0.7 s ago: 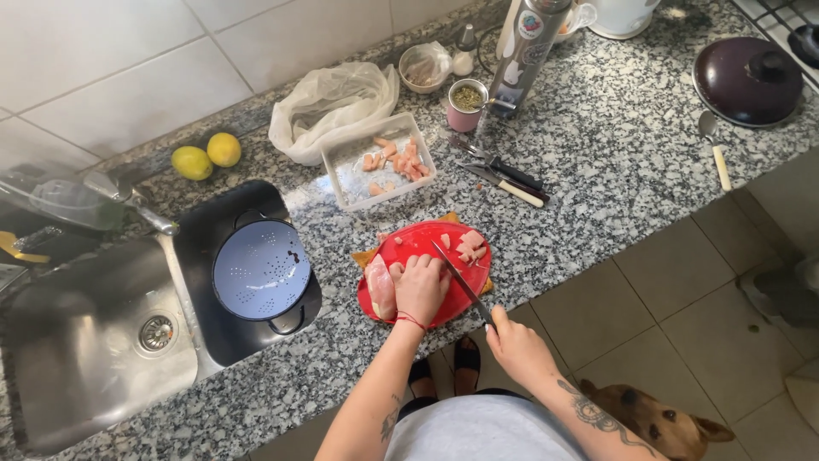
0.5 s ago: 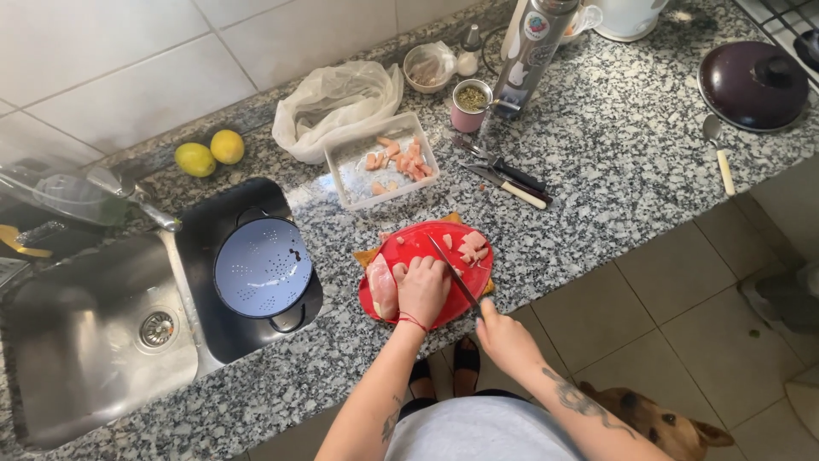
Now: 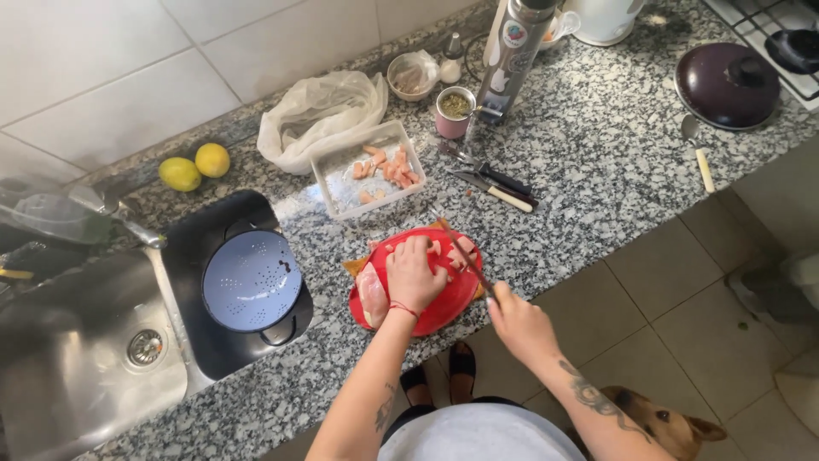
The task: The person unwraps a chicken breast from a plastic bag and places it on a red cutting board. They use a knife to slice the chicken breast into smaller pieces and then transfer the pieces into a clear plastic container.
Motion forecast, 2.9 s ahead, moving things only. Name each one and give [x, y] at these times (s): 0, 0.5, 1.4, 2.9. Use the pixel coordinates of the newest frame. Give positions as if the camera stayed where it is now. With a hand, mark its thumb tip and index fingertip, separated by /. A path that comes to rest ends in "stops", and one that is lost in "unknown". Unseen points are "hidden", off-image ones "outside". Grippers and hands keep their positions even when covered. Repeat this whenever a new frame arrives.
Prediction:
black-handled kitchen knife: [472, 266] [511, 261] [450, 278] [465, 234]
bunch of diced chicken pieces: [461, 252] [451, 262] [433, 279] [378, 167]
left hand: [437, 271]/[429, 250] [467, 263]/[464, 252] [439, 303]/[409, 262] [394, 256]/[394, 236]
right hand: [489, 305]/[495, 292] [531, 300]/[534, 280] [473, 310]/[462, 279] [492, 268]/[479, 240]

